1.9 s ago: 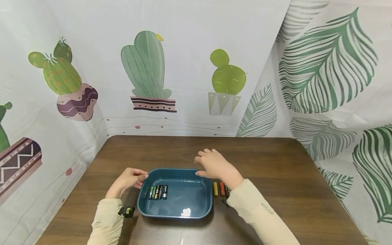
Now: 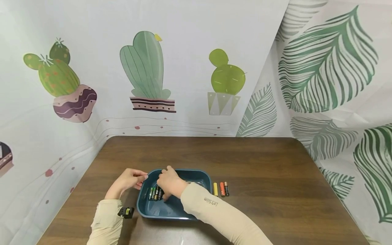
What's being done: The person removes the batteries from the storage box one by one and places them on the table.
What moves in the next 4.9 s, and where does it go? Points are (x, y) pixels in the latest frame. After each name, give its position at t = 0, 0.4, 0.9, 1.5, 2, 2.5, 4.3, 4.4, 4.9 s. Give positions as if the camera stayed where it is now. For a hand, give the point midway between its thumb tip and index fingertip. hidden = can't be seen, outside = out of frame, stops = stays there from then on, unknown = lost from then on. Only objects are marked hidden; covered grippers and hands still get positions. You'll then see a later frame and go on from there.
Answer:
black and silver battery: hidden hidden hidden (178, 179) (191, 173) (203, 173) (230, 188) stops
right hand: (162, 195) (162, 195) (164, 193) (176, 179) (191, 176) (203, 176) (232, 190) stops

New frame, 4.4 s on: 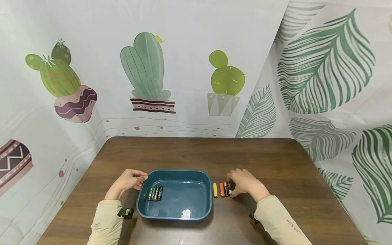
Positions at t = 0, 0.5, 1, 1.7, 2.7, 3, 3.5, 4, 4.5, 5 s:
right hand: (231, 190) (231, 191) (223, 177) (192, 169) (160, 186) (159, 191) (158, 195) (158, 196) (159, 195) (163, 191)

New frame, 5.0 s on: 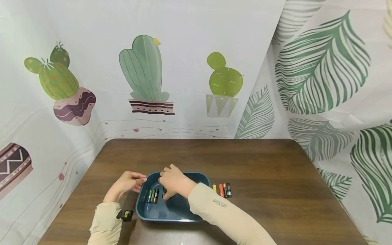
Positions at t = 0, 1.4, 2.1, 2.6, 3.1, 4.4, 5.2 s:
black battery: (164, 193) (188, 178) (206, 176) (216, 175) (228, 179) (232, 190) (232, 190)
right hand: (162, 193) (187, 179) (206, 178) (217, 178) (230, 182) (234, 192) (224, 179)

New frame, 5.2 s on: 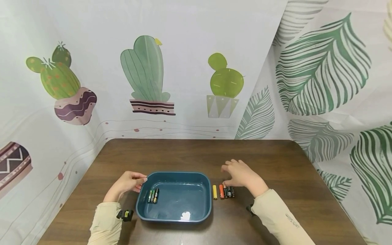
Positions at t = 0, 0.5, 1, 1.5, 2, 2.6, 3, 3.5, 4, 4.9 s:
black and gold battery: (156, 196) (156, 196) (156, 196) (156, 196) (156, 196) (156, 196) (156, 196) (156, 197) (157, 197) (167, 193)
right hand: (224, 180) (205, 175) (188, 175) (172, 178) (159, 187) (155, 194) (154, 197) (153, 197) (155, 197) (165, 193)

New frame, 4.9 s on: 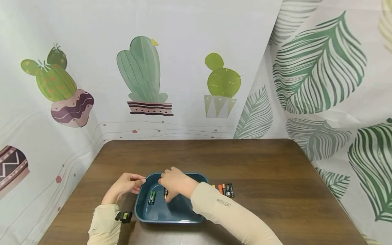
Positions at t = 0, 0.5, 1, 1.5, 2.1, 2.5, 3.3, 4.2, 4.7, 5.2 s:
black and gold battery: (166, 194) (176, 189) (186, 182) (200, 178) (215, 177) (227, 181) (235, 190) stops
right hand: (163, 194) (175, 190) (186, 184) (200, 180) (215, 180) (228, 184) (236, 192) (236, 193) (236, 191) (227, 174)

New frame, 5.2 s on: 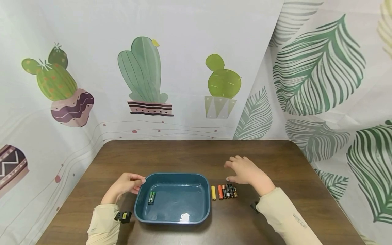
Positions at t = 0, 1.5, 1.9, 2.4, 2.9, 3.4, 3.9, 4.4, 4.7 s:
green battery: (153, 198) (153, 198) (153, 198) (153, 198) (152, 198) (153, 198) (154, 197) (158, 195) (160, 191)
right hand: (227, 175) (159, 179) (154, 190) (153, 197) (151, 200) (153, 199) (154, 198) (156, 195) (158, 192)

